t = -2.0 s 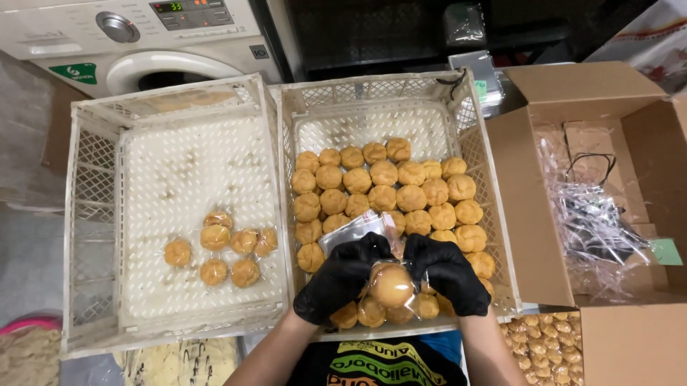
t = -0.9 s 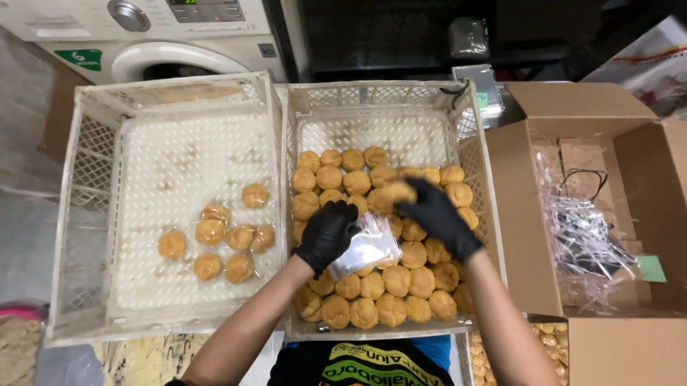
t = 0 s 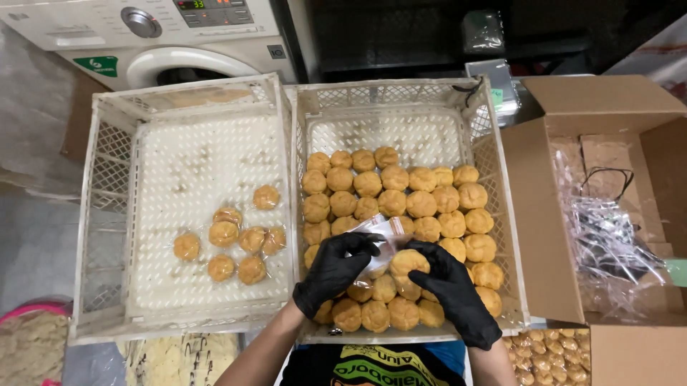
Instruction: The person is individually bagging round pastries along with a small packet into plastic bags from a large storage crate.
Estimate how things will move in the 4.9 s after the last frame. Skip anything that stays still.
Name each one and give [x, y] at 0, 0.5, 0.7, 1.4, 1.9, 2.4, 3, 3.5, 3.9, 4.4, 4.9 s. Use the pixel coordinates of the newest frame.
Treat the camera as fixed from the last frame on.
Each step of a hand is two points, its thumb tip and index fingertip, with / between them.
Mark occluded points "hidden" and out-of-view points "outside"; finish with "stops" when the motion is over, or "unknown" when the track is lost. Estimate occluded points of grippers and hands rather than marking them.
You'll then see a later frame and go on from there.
round golden pastry: [409, 265] [434, 244] [429, 250] [406, 261] [401, 273] [406, 284] [396, 266] [399, 266] [395, 264] [404, 270] [387, 303]
left hand: [365, 255]/[380, 250] [377, 241]/[382, 228] [389, 250]/[406, 242] [408, 271]/[408, 246] [415, 276]/[418, 254] [417, 271]/[421, 248] [394, 248]/[407, 238] [395, 261]/[413, 242] [387, 250]/[407, 236] [398, 252]/[405, 239] [380, 253]/[370, 214]
right hand: [409, 273]/[409, 244] [433, 250]/[444, 224] [437, 247]/[452, 241] [426, 276]/[422, 251] [429, 272]/[416, 260] [419, 256]/[419, 245] [633, 167]/[638, 152] [664, 214]/[655, 225] [628, 192]/[626, 185] [418, 270]/[425, 245] [416, 278]/[405, 275]

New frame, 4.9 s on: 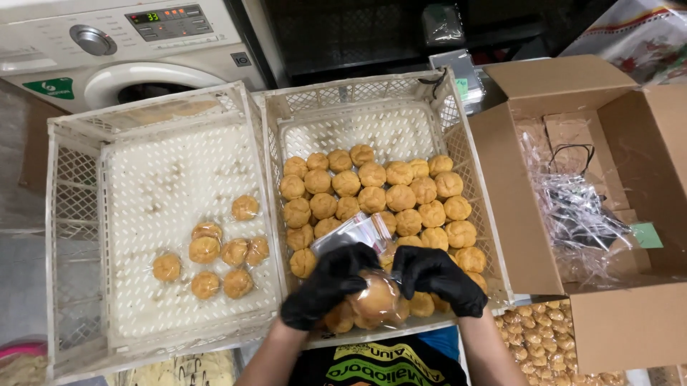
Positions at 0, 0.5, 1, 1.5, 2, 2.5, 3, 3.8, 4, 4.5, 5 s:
round golden pastry: [375, 297] [216, 222] stops
round golden pastry: [399, 173] [399, 171] [393, 190] [380, 242] [411, 239] [408, 250] [394, 257] [389, 273] [386, 268] [397, 289] [399, 283]
left hand: [362, 248]/[348, 212] [333, 248]/[257, 174] [356, 233]/[346, 219] [342, 221]/[344, 206] [387, 244]/[391, 225] [399, 265]/[395, 242] [404, 269]/[397, 238] [411, 281]/[409, 251] [408, 274]/[408, 245] stops
right hand: [400, 269]/[390, 267] [404, 171]/[415, 151] [385, 206]/[389, 175] [374, 255]/[374, 222] [408, 240]/[427, 216] [412, 257]/[419, 234] [418, 261]/[407, 246] [409, 280]/[398, 267] [410, 268]/[397, 264] [410, 248]/[413, 242] [407, 250]/[412, 242]

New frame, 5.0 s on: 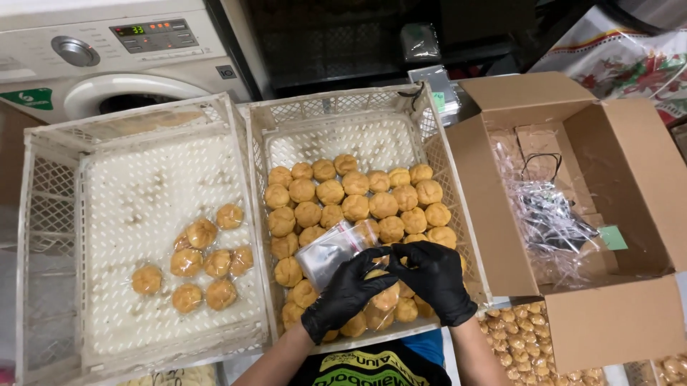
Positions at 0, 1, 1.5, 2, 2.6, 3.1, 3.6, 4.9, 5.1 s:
round golden pastry: [382, 289] [382, 270] [363, 260] [369, 259] [371, 259] [381, 270] [324, 267] [100, 221] [100, 221]
round golden pastry: hidden hidden hidden hidden hidden hidden hidden [355, 257] [373, 250]
left hand: [395, 278]/[394, 252] [387, 266]/[384, 234] [360, 250]/[359, 224] [360, 244]/[368, 225] [349, 237]/[367, 223] [372, 248]/[379, 238] [335, 276]/[322, 229] [333, 242]/[328, 220] [333, 234]/[339, 227]
right hand: [389, 257]/[394, 250] [447, 221]/[446, 211] [556, 140]/[561, 128] [559, 189]/[555, 177] [513, 229]/[496, 227] [401, 266]/[405, 245] [392, 257]/[384, 255] [344, 266]/[350, 230] [369, 258]/[376, 223]

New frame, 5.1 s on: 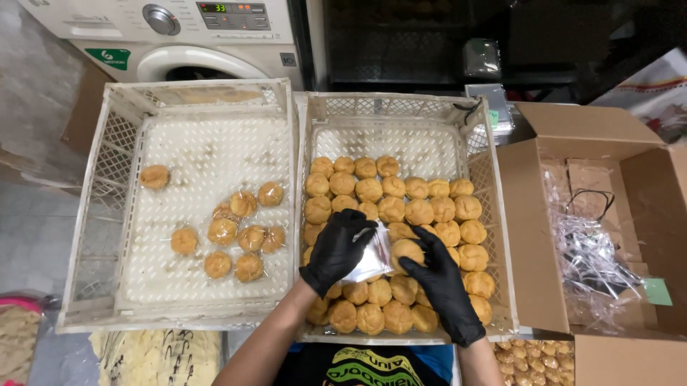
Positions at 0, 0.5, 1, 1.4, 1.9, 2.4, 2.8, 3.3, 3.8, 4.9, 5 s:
round golden pastry: [407, 254] [425, 255] [427, 260] [423, 260] [413, 283] [409, 285] [409, 280] [415, 301] [416, 300] [414, 272] [417, 273]
left hand: [369, 231]/[376, 225] [387, 254]/[403, 241] [414, 278]/[410, 251] [416, 275]/[414, 252] [425, 292]/[429, 271] [426, 296]/[427, 270] [416, 276]/[425, 251] [426, 285]/[429, 258] [427, 285]/[433, 263] [417, 268]/[421, 244] [417, 270]/[422, 247]
right hand: [403, 261]/[414, 229] [430, 256]/[442, 236] [436, 265]/[437, 244] [434, 275]/[439, 256] [432, 293]/[426, 276] [425, 289]/[417, 280] [427, 277]/[418, 263] [433, 275]/[432, 260] [427, 273]/[432, 263] [634, 215]/[637, 200] [636, 210]/[636, 197]

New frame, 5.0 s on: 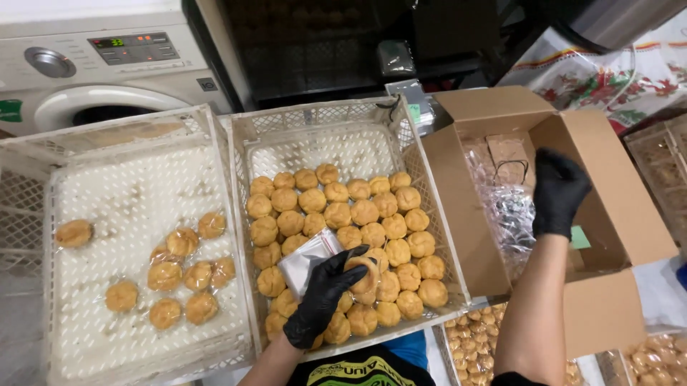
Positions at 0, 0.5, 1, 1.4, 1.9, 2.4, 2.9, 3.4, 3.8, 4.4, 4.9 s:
round golden pastry: [362, 274] [369, 272] [373, 295] [371, 301] [357, 286] [363, 291] [368, 302] [263, 279] [198, 256] stops
left hand: [362, 272]/[364, 248] [376, 280]/[368, 245] [383, 300]/[383, 267] [386, 306]/[385, 276] [358, 274]/[358, 247] [356, 266]/[367, 258] [356, 270]/[366, 264] [269, 282]/[249, 239] [288, 267]/[269, 241] [383, 298]/[383, 291] [375, 289]/[374, 280]
right hand: [541, 173]/[538, 163] [523, 228]/[505, 243] [401, 300]/[387, 281] [389, 299]/[384, 286] [419, 259]/[414, 239] [376, 298]/[388, 280] [387, 281]/[377, 273] [418, 253]/[404, 270] [451, 244]/[426, 253] [447, 258]/[436, 243] [396, 318]/[404, 262]

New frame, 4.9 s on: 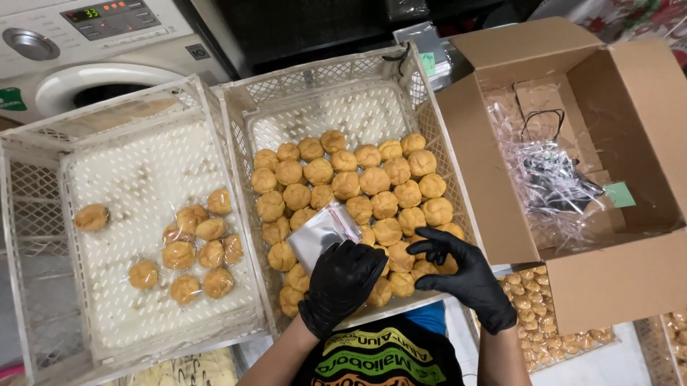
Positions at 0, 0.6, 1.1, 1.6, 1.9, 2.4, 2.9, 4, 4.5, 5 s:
left hand: [384, 260]/[383, 251] [378, 257]/[377, 245] [378, 261]/[377, 229] [400, 277]/[365, 260] [394, 254]/[360, 202] [352, 247]/[343, 210] [327, 232]/[314, 213] [318, 220]/[318, 212] [317, 220]/[318, 211] [324, 229]/[320, 220]
right hand: [408, 289]/[415, 230] [527, 206]/[527, 202] [605, 134]/[614, 118] [616, 264]/[533, 167] [512, 244]/[434, 182] [426, 246]/[438, 213] [378, 263]/[391, 267] [373, 265]/[379, 254] [370, 266]/[378, 257] [369, 235]/[374, 227]

